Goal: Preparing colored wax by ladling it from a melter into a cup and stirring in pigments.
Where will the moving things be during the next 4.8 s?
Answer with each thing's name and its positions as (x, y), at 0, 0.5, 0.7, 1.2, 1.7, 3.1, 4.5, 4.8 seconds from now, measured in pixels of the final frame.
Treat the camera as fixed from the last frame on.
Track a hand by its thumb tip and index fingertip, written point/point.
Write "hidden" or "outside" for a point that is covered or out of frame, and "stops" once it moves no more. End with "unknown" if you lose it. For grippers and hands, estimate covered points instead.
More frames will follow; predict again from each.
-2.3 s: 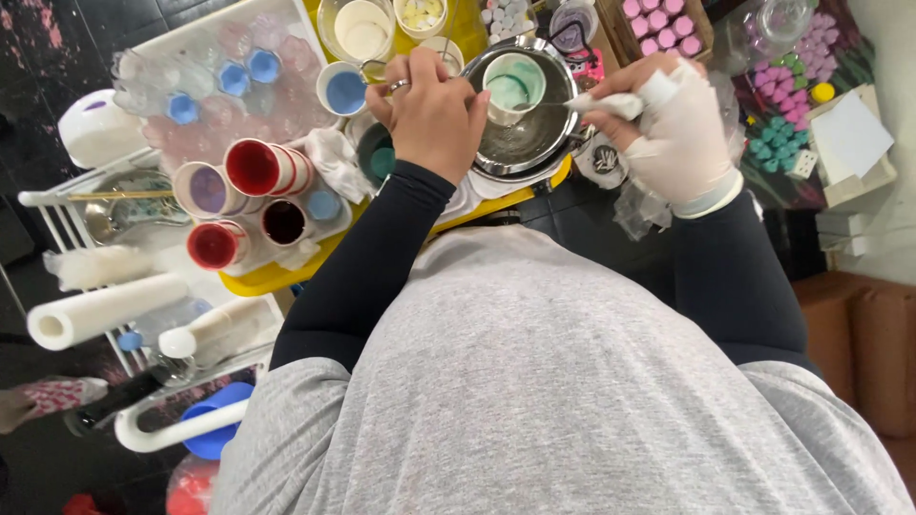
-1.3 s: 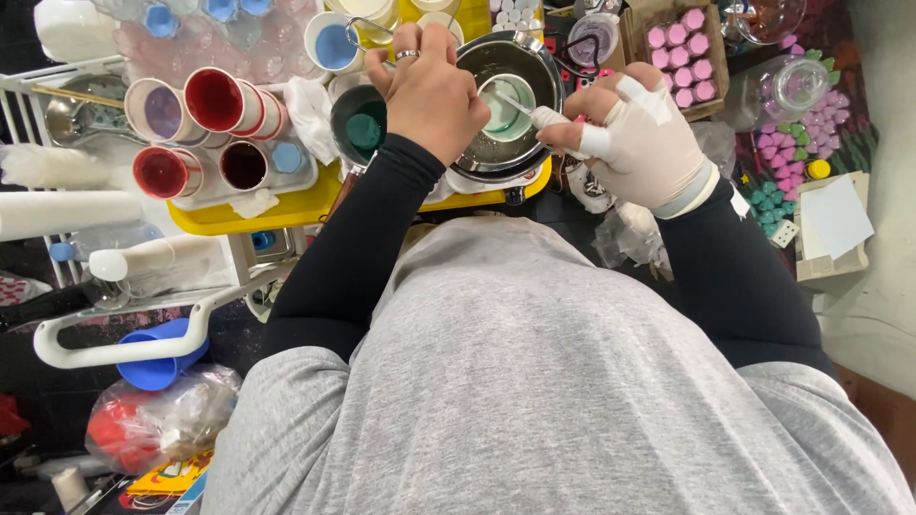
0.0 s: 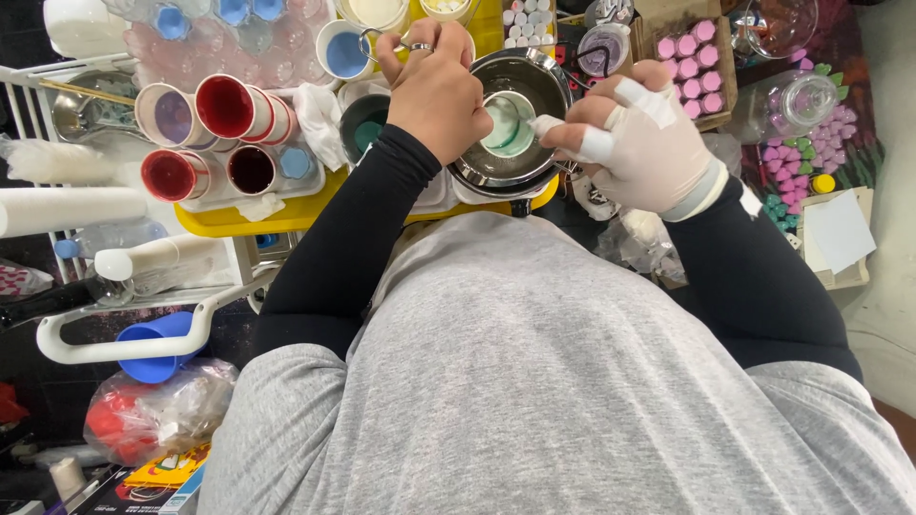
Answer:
metal stirring spatula with white wrapped handle: (542, 126) (536, 130) (548, 131) (543, 133) (560, 116) stops
left hand: (475, 117)/(472, 114) (473, 113)/(473, 113) (470, 114)/(468, 111) (469, 114)/(467, 111) (471, 116)/(465, 109) (476, 112)/(462, 105) (472, 107)/(458, 105) (469, 108)/(454, 107)
right hand: (573, 144)/(548, 136) (562, 156)/(544, 143) (561, 157)/(554, 141) (555, 160)/(553, 143) (571, 145)/(575, 133) (559, 142)/(567, 135) (561, 139)/(572, 136) (570, 133)/(580, 137)

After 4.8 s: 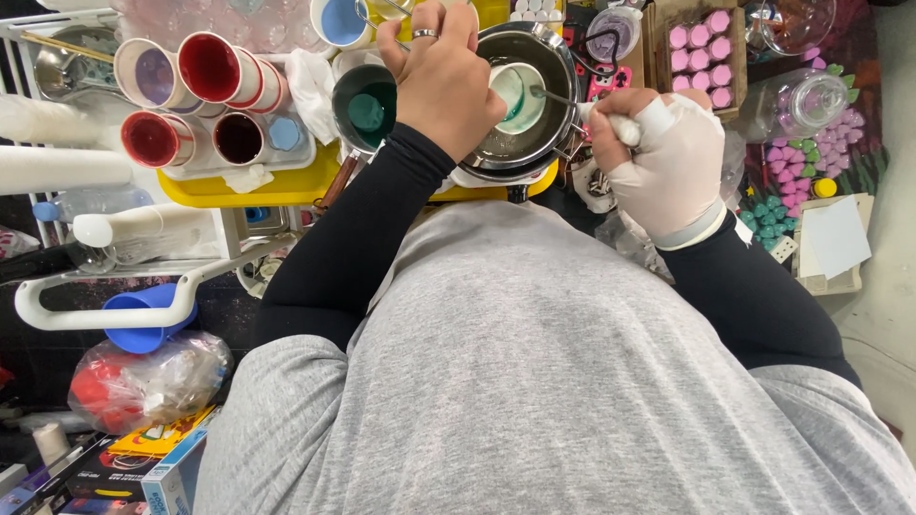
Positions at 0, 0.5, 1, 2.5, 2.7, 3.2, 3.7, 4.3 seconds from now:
white paper cup with green wax: (515, 99) (518, 102) (517, 101) (490, 101) (492, 107) (506, 110) (489, 119) (483, 119)
metal stirring spatula with white wrapped handle: (587, 110) (598, 101) (587, 134) (580, 96) (558, 106) (547, 125) (529, 132) (484, 165)
left hand: (485, 92)/(470, 90) (486, 94)/(476, 99) (487, 95)/(477, 98) (450, 106)/(437, 107) (451, 109)/(438, 112) (482, 163)/(454, 57) (487, 157)/(478, 82) (477, 153)/(489, 79)
right hand: (592, 123)/(601, 129) (612, 105)/(620, 110) (600, 123)/(613, 131) (601, 102)/(607, 99) (571, 115)/(582, 108) (558, 138)/(568, 135) (538, 150)/(551, 144) (503, 207)/(495, 191)

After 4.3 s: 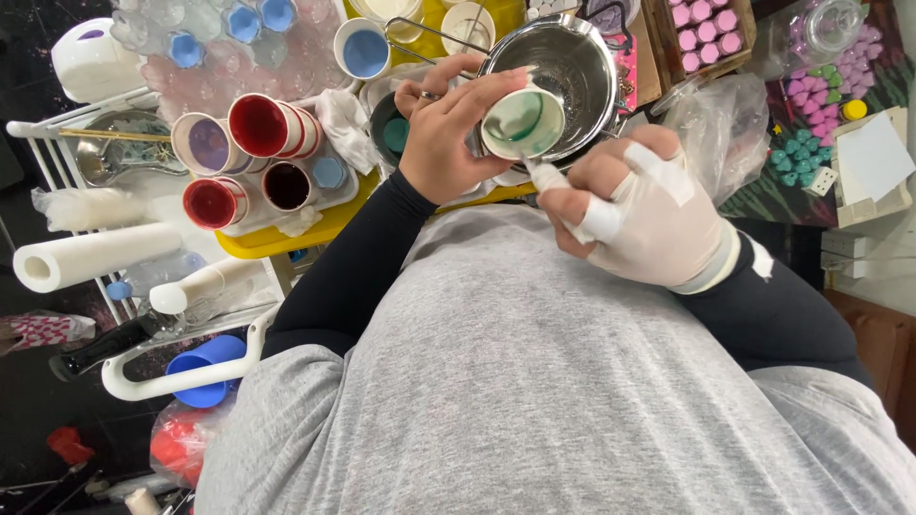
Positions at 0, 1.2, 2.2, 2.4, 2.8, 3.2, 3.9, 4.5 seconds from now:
white paper cup with green wax: (521, 123) (507, 126) (501, 130) (497, 127) (500, 128) (501, 128) (501, 129) (502, 136)
metal stirring spatula with white wrapped handle: (538, 169) (569, 182) (591, 159) (592, 154) (587, 142) (589, 148) (596, 118) (604, 132)
left hand: (519, 156)/(521, 84) (493, 153)/(515, 87) (493, 159)/(505, 92) (490, 155)/(501, 93) (492, 156)/(504, 94) (493, 156)/(504, 95) (496, 152)/(507, 90) (498, 163)/(509, 103)
right hand: (563, 204)/(556, 192) (600, 226)/(590, 218) (642, 189)/(634, 185) (642, 191)/(637, 186) (627, 168)/(626, 165) (636, 180)/(627, 172) (621, 137)/(633, 126) (643, 127)/(648, 135)

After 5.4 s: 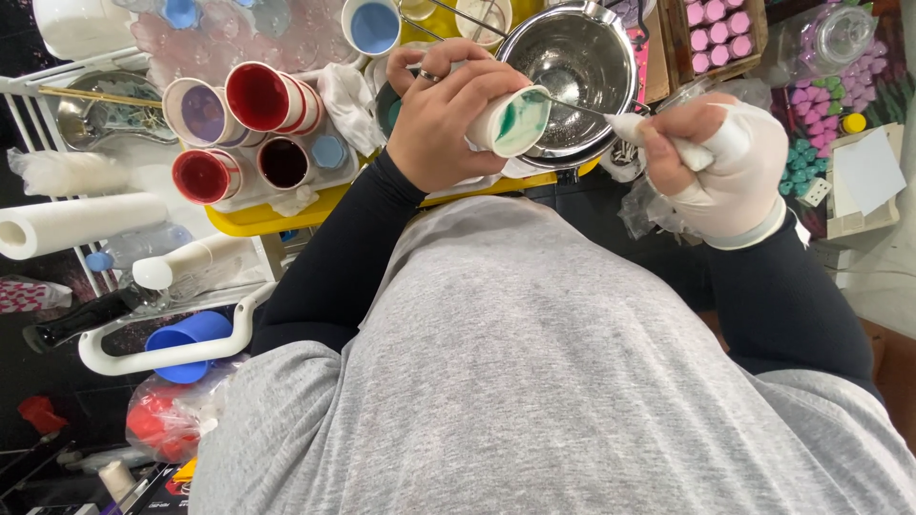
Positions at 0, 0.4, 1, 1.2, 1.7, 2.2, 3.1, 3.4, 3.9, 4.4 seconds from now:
white paper cup with green wax: (514, 120) (514, 123) (513, 122) (516, 124) (515, 122) (510, 121) (491, 137) (464, 146) (453, 141) (435, 135)
metal stirring spatula with white wrapped handle: (617, 122) (620, 139) (628, 134) (624, 141) (624, 143) (629, 141) (574, 144) (541, 173) (517, 137) (510, 152)
left hand: (506, 143)/(521, 84) (506, 147)/(524, 89) (506, 147)/(518, 87) (507, 146)/(524, 88) (509, 143)/(521, 87) (518, 146)/(520, 91) (489, 171)/(498, 101) (470, 181)/(471, 112) (451, 174)/(455, 111) (439, 167)/(439, 108)
right hand: (652, 128)/(655, 134) (668, 130)/(665, 136) (671, 136)/(673, 148) (675, 127)/(671, 141) (669, 139)/(670, 149) (661, 151)/(676, 152) (589, 166)/(600, 158) (569, 191)/(565, 180) (545, 174)/(541, 162) (538, 170)/(527, 165)

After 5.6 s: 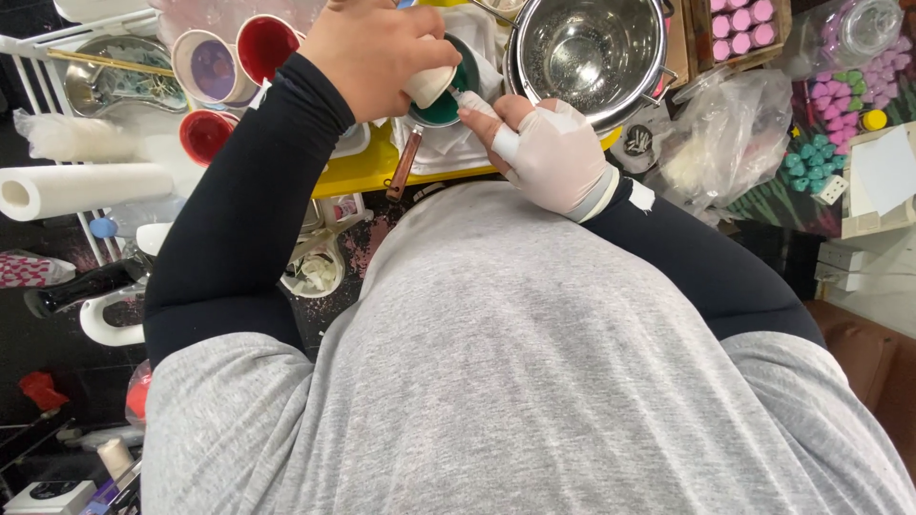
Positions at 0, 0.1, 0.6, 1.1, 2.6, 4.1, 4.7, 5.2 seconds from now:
white paper cup with green wax: (426, 79) (426, 77) (420, 78) (417, 80) (422, 74) (390, 52) (408, 66) (407, 64)
metal stirring spatula with white wrapped handle: (468, 100) (469, 107) (470, 114) (475, 115) (470, 109) (552, 114) (469, 105) (467, 122)
left hand: (404, 98)/(445, 59) (403, 93)/(445, 55) (402, 101)/(440, 58) (395, 103)/(437, 57) (409, 100)/(440, 47) (350, 57)/outside (356, 59)/(416, 4) (354, 54)/(411, 5)
right hand: (492, 140)/(464, 109) (495, 144)/(465, 115) (494, 144)/(466, 115) (500, 148)/(476, 126) (485, 139)/(474, 112) (596, 131)/(603, 121) (493, 136)/(493, 122) (491, 141)/(492, 127)

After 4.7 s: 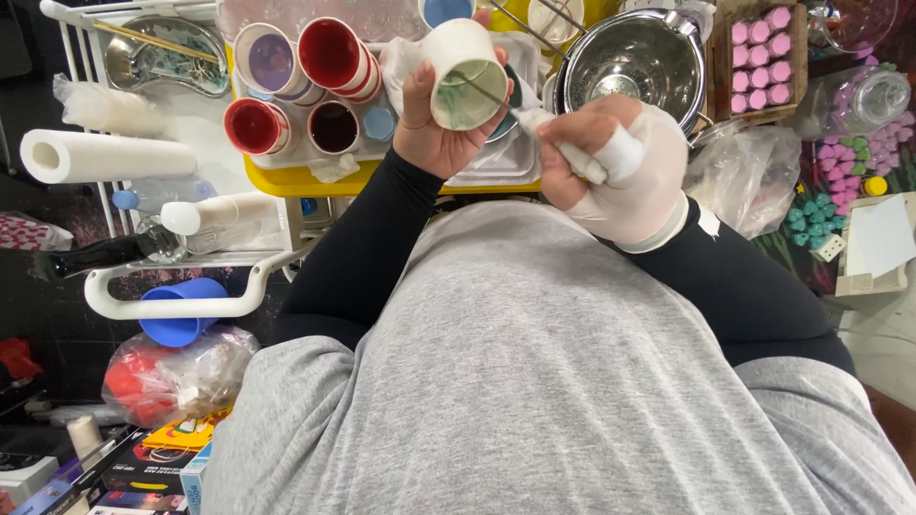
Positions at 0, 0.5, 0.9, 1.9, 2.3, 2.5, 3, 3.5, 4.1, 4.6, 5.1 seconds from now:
metal stirring spatula with white wrapped handle: (528, 120) (523, 135) (548, 128) (534, 147) (537, 154) (546, 128) (542, 129) (536, 133) (557, 154) (549, 161) (554, 137)
left hand: (420, 62)/(481, 19) (418, 57)/(477, 19) (427, 72)/(476, 19) (427, 86)/(472, 4) (432, 88)/(472, 2) (439, 94)/(476, 4) (443, 93)/outside (438, 91)/outside (427, 88)/outside (443, 89)/(463, 1) (458, 88)/(473, 4)
right hand: (545, 152)/(550, 139) (542, 157)/(547, 144) (577, 139)/(580, 138) (561, 165)/(565, 162) (564, 169)/(567, 167) (573, 158)/(574, 155) (572, 156)/(576, 153) (569, 154)/(573, 150) (590, 170)/(594, 165) (571, 177)/(571, 173) (575, 158)/(577, 156)

